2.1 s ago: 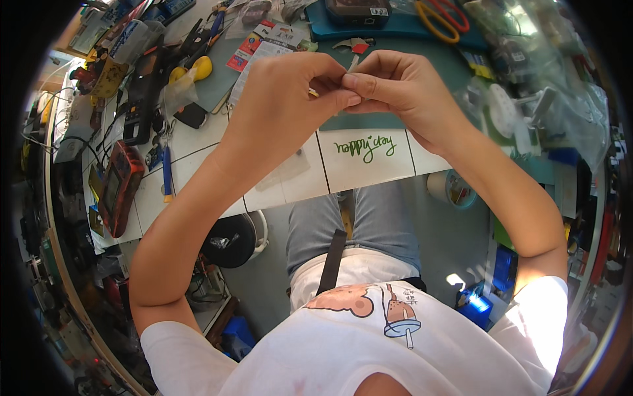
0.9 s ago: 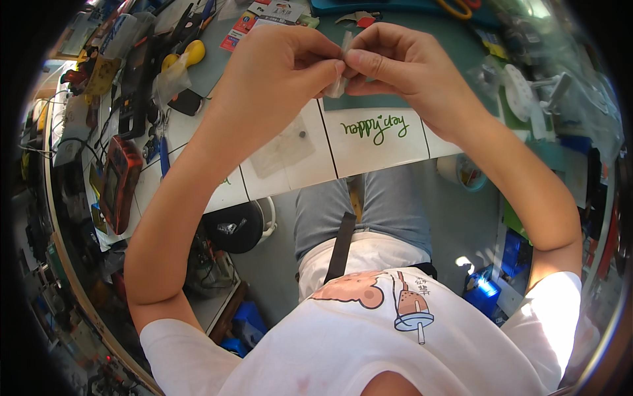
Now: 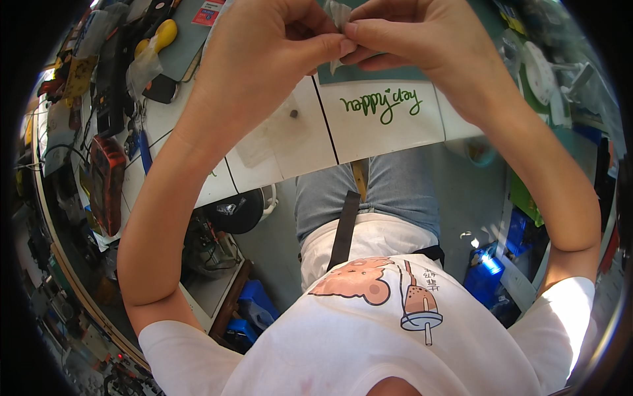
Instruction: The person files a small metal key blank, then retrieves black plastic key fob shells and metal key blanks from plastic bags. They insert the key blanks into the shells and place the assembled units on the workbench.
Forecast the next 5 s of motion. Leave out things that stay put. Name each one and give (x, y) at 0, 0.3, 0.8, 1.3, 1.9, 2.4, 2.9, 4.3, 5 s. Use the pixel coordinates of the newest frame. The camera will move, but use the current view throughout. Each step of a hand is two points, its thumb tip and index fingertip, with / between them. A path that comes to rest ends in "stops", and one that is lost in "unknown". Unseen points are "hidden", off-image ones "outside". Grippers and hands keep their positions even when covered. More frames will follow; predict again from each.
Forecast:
small clear plastic bag: (337, 30) (336, 28) (321, 3) outside outside outside outside (226, 52) (226, 52)
oval black key shell: hidden hidden hidden hidden hidden hidden (341, 39) (412, 83) (424, 93)
long metal key blade: hidden hidden hidden hidden hidden hidden hidden (495, 43) (484, 79)
small black plastic inserts: hidden hidden hidden outside outside outside (347, 1) (331, 8) (331, 8)
left hand: (336, 44)/(316, 36) (331, 36)/(315, 34) (283, 8)/(268, 8) outside outside outside outside (423, 90)/(421, 69) (433, 106)/(430, 77)
right hand: (353, 24)/(344, 37) (349, 18)/(345, 29) (355, 6)/(373, 5) outside outside outside outside (492, 49)/(482, 36) (497, 86)/(490, 71)

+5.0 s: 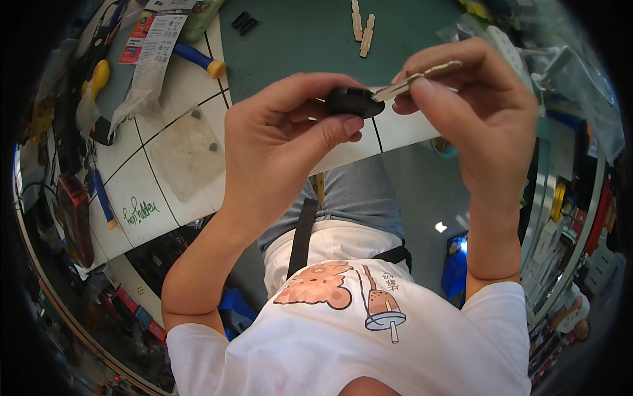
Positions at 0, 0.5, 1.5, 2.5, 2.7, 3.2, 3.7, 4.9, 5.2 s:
oval black key shell: (354, 102) (356, 98) (349, 104) (313, 102) (273, 76) outside stops
long metal key blade: (417, 80) (427, 107) (431, 98) (388, 85) (446, 28) (381, 17) (381, 17) hidden hidden
left hand: (356, 121)/(353, 85) (356, 117)/(358, 67) (363, 140)/(336, 61) (325, 130)/(298, 64) (280, 102)/(268, 52) (278, 49)/outside (586, 112)/(589, 90) unknown
right hand: (437, 87)/(427, 69) (439, 113)/(433, 98) (449, 106)/(435, 90) (397, 89)/(393, 83) (442, 36)/(433, 24) (480, 93)/(472, 64) (614, 239)/(616, 224) unknown

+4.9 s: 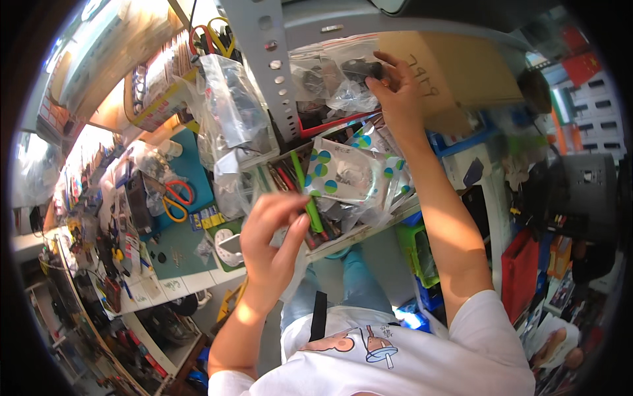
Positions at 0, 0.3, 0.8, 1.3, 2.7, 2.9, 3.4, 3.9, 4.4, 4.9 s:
zip bag with black fob and orange sticker: (356, 61) (360, 86) (327, 189) (306, 180) (312, 187) (329, 172) (326, 147) (314, 149) (308, 178) (307, 192)
clear bag with black key: hidden hidden hidden (364, 72) (285, 218) (301, 204) (308, 179) (305, 175) (298, 217) (292, 226)
clear bag with large black remote: hidden hidden hidden hidden (388, 93) (383, 92) (377, 76) (364, 123) (358, 99) (343, 98)
left hand: (303, 219)/(301, 197) (369, 109)/(357, 92) (334, 202)/(327, 182) (305, 192)/(302, 171) (264, 220)/(295, 204) (277, 210)/(307, 190) (283, 186)/(310, 157) (287, 185)/(309, 159) (266, 229)/(292, 204) (263, 235)/(289, 212)
right hand: (365, 82)/(370, 57) (375, 111)/(379, 77) (359, 124)/(354, 94) (386, 63)/(362, 66) (411, 67)/(375, 62) (402, 70)/(375, 62) (425, 72)/(386, 55) (386, 165)/(372, 128) (310, 107)/(299, 69) (307, 72)/(309, 54)

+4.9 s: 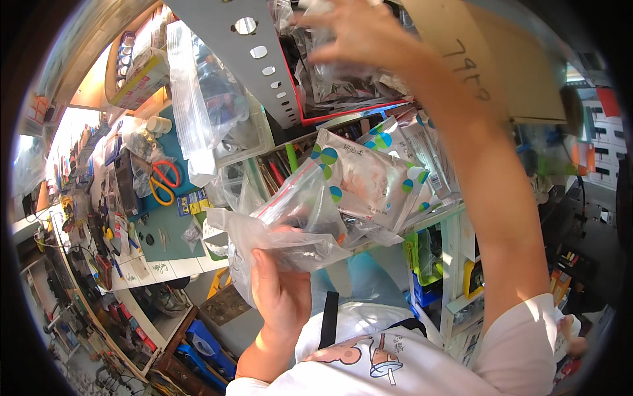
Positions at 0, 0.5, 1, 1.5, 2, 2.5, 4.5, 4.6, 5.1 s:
zip bag with black fob and orange sticker: (305, 203) (306, 214) (311, 222) (300, 238) (277, 272) (247, 273) hidden hidden hidden
clear bag with black key: (282, 246) (281, 256) (289, 262) (271, 270) (245, 305) (214, 297) (154, 267) (142, 256) (137, 254)
red-striped zip bag for key shells: hidden hidden hidden hidden hidden (405, 60) (158, 273) (157, 266) (154, 257)
crumpled clear bag of dark parts: hidden hidden hidden hidden hidden hidden (159, 286) (158, 280) (155, 273)
left hand: (245, 255)/(279, 225) (244, 261)/(281, 244) (248, 268)/(288, 250) (247, 276)/(279, 266) (211, 309)/(257, 293) (180, 290)/(215, 280) (148, 263)/(155, 262) (139, 257)/(145, 256) (123, 265)/(120, 259)
right hand: (321, 42)/(325, 20) (339, 29)/(362, 9) outside outside (303, 1)/outside (380, 24)/(376, 24) (152, 268)/(163, 257) (154, 263)/(163, 253) (151, 260)/(160, 248)

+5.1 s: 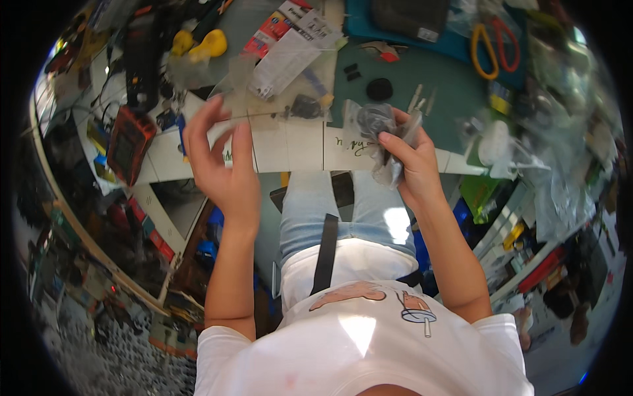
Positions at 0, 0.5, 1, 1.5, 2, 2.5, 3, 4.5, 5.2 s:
red-striped zip bag for key shells: (368, 125) (377, 153) (379, 149) (360, 163) (337, 149) (372, 139) (373, 162) (411, 92) hidden
crumpled clear bag of dark parts: (394, 163) (419, 149) (422, 153) (406, 172) (469, 113) (462, 101) stops
left hand: (249, 125)/(238, 110) (292, 209)/(289, 191) (267, 199)/(265, 183) (312, 193)/(316, 167) (326, 148)/(335, 140) (359, 157)/(355, 153) (373, 173)/(363, 166) (324, 79)/(352, 78) (324, 89)/(360, 77)
right hand: (383, 132)/(382, 112) (393, 158)/(390, 131) (398, 162)/(400, 136) (387, 176)/(392, 139) (468, 99)/(495, 86) (370, 161)/(361, 159) (378, 171)/(374, 171) (461, 116)/(462, 98) (510, 69)/(515, 59)

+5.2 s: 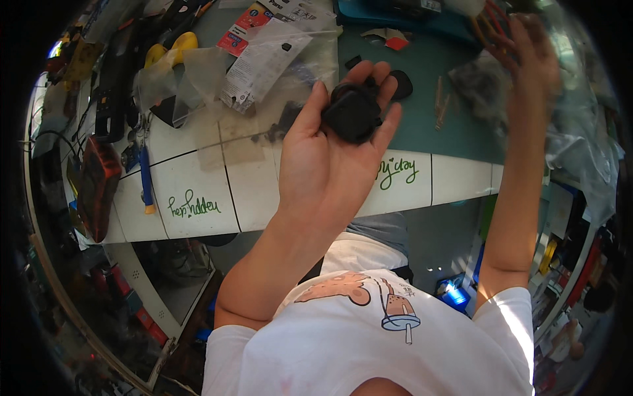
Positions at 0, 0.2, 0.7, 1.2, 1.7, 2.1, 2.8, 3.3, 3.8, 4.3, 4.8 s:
metal key blank: (443, 111) (443, 111) (443, 111) (443, 111) (443, 111) (443, 111) (445, 116) (436, 106) (424, 173) (418, 178) (410, 177)
squarish black key shell: (352, 115) (335, 112) (343, 136) (417, 139) (440, 153) (431, 164) (390, 160) (386, 164) (391, 166) (392, 171) (390, 171)
squarish black key shell: (354, 94) (340, 93) (345, 108) (385, 104) (389, 116) stops
left hand: (320, 88)/(364, 65) (301, 84)/(342, 67) (308, 89)/(354, 73) (377, 110)/(397, 91) (386, 104)/(386, 70) (377, 63)/(380, 38) (379, 176)/(391, 138) (380, 179)/(391, 141) (383, 181)/(398, 144) (385, 187)/(402, 149) (376, 185)/(396, 151)
right hand: (516, 26)/(514, 18) (382, 135)/(382, 98) (353, 152)/(364, 127) (416, 155)/(427, 131) (433, 165)/(447, 144) (429, 178)/(440, 158) (454, 119)/(452, 105) (450, 120)/(450, 106) (435, 180)/(427, 166) (432, 182)/(426, 174) (417, 181)/(412, 173)

